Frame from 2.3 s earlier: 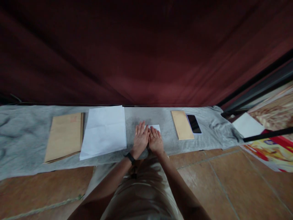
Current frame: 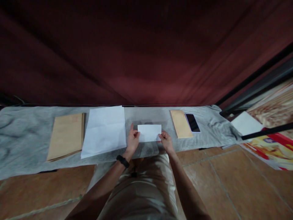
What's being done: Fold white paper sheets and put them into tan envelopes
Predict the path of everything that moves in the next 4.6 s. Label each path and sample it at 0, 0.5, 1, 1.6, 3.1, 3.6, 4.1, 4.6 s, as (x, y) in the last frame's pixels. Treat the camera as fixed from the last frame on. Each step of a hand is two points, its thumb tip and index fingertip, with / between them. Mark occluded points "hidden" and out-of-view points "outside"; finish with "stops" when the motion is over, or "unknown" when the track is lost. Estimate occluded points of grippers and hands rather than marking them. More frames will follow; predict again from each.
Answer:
folded white paper sheet: (149, 133) (151, 131) (150, 132) (149, 138) (154, 145) (151, 135) stops
left hand: (139, 132)/(133, 124) (142, 135)/(139, 127) (141, 133)/(139, 130) (141, 132)/(141, 133) (148, 137)/(148, 134) (141, 132)/(141, 133) (149, 140)/(149, 130) (154, 148)/(151, 136)
right hand: (158, 134)/(159, 136) (158, 135)/(158, 135) (159, 135)/(159, 138) (161, 132)/(161, 136) (154, 138)/(155, 141) (160, 136)/(160, 136) (160, 136)/(158, 138) (163, 135)/(163, 131)

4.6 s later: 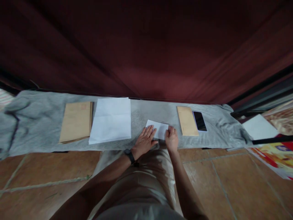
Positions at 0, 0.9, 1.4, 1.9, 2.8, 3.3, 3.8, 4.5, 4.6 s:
folded white paper sheet: (157, 130) (157, 130) (157, 130) (156, 130) (159, 127) (158, 122) (158, 125) (157, 127) (157, 125)
left hand: (157, 142)/(156, 130) (154, 145)/(154, 132) (150, 146)/(151, 132) (150, 147)/(151, 132) (150, 142)/(151, 131) (153, 126)/(154, 124) (149, 126)/(148, 118) (154, 130)/(156, 122) (158, 135)/(159, 127)
right hand: (168, 131)/(168, 127) (161, 137)/(164, 129) (164, 139)/(169, 130) (164, 135)/(166, 133) (169, 129)/(168, 131) (152, 135)/(150, 130) (152, 131)/(154, 124) (160, 130)/(163, 123) (160, 130)/(163, 123)

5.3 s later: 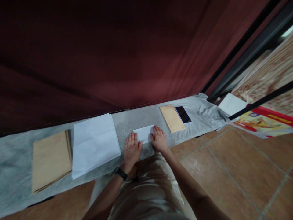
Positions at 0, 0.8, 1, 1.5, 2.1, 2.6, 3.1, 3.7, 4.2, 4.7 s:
tan envelope: (51, 160) (51, 160) (51, 160) (50, 155) outside (114, 134) (122, 136) (133, 153) (134, 152) (133, 150)
left hand: (140, 143)/(136, 133) (142, 144)/(136, 135) (141, 146)/(137, 136) (60, 157)/(26, 167) outside (110, 144)/(106, 148) (120, 145)/(116, 148) (134, 167)/(128, 143) (134, 164)/(131, 144) (130, 158)/(128, 141)
right hand: (152, 135)/(153, 128) (153, 132)/(155, 134) (153, 132)/(155, 134) (154, 134)/(155, 133) (154, 134)/(156, 129) (132, 143)/(131, 138) (134, 143)/(134, 142) (144, 153)/(139, 151) (144, 152)/(141, 151) (153, 141)/(149, 136)

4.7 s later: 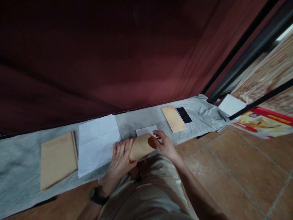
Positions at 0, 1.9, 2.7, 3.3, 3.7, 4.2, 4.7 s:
folded white paper sheet: (146, 131) (146, 131) (147, 135) (153, 132) (151, 134) (151, 134) (149, 132)
tan envelope: (136, 149) (137, 153) (123, 148) (121, 146) (121, 146) (123, 145) (128, 143)
left hand: (134, 157)/(132, 140) (137, 160)/(145, 146) (129, 154)/(128, 137) (128, 154)/(127, 136) (128, 152)/(126, 136) (127, 151)/(126, 135) (132, 150)/(130, 133)
right hand: (156, 139)/(152, 135) (151, 154)/(149, 152) (154, 135)/(157, 133) (164, 133)/(164, 130) (162, 132)/(162, 132) (160, 131)/(161, 133) (152, 131)/(155, 135)

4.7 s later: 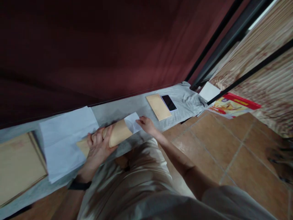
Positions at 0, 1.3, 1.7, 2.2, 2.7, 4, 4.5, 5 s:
tan envelope: (110, 137) (116, 136) (116, 134) (116, 135) (121, 122) (120, 124) (126, 118) (127, 120)
left hand: (116, 143)/(111, 127) (122, 144)/(115, 127) (122, 143)/(114, 127) (121, 143)/(116, 127) (118, 135)/(101, 126) (128, 134)/(124, 132) (128, 129)/(124, 124) unknown
right hand: (136, 121)/(139, 126) (130, 130)/(132, 133) (132, 128)/(133, 125) (133, 130)/(134, 130) (136, 123)/(138, 126) (137, 127)/(137, 129) (144, 122)/(143, 123) (137, 129)/(133, 124)

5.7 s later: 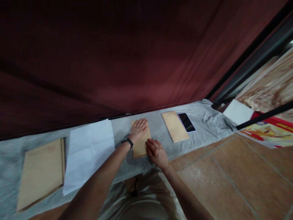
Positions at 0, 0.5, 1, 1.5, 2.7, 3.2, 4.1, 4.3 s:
left hand: (146, 128)/(148, 121) (146, 145)/(149, 137) (140, 156)/(145, 151) (137, 161)/(143, 152) (138, 152)/(136, 142) (138, 146)/(136, 138) (143, 137)/(141, 128) (138, 133)/(136, 125)
right hand: (148, 150)/(145, 143) (149, 150)/(145, 144) (149, 153)/(146, 149) (145, 157)/(142, 149) (148, 156)/(149, 146) (150, 147)/(148, 147) unknown

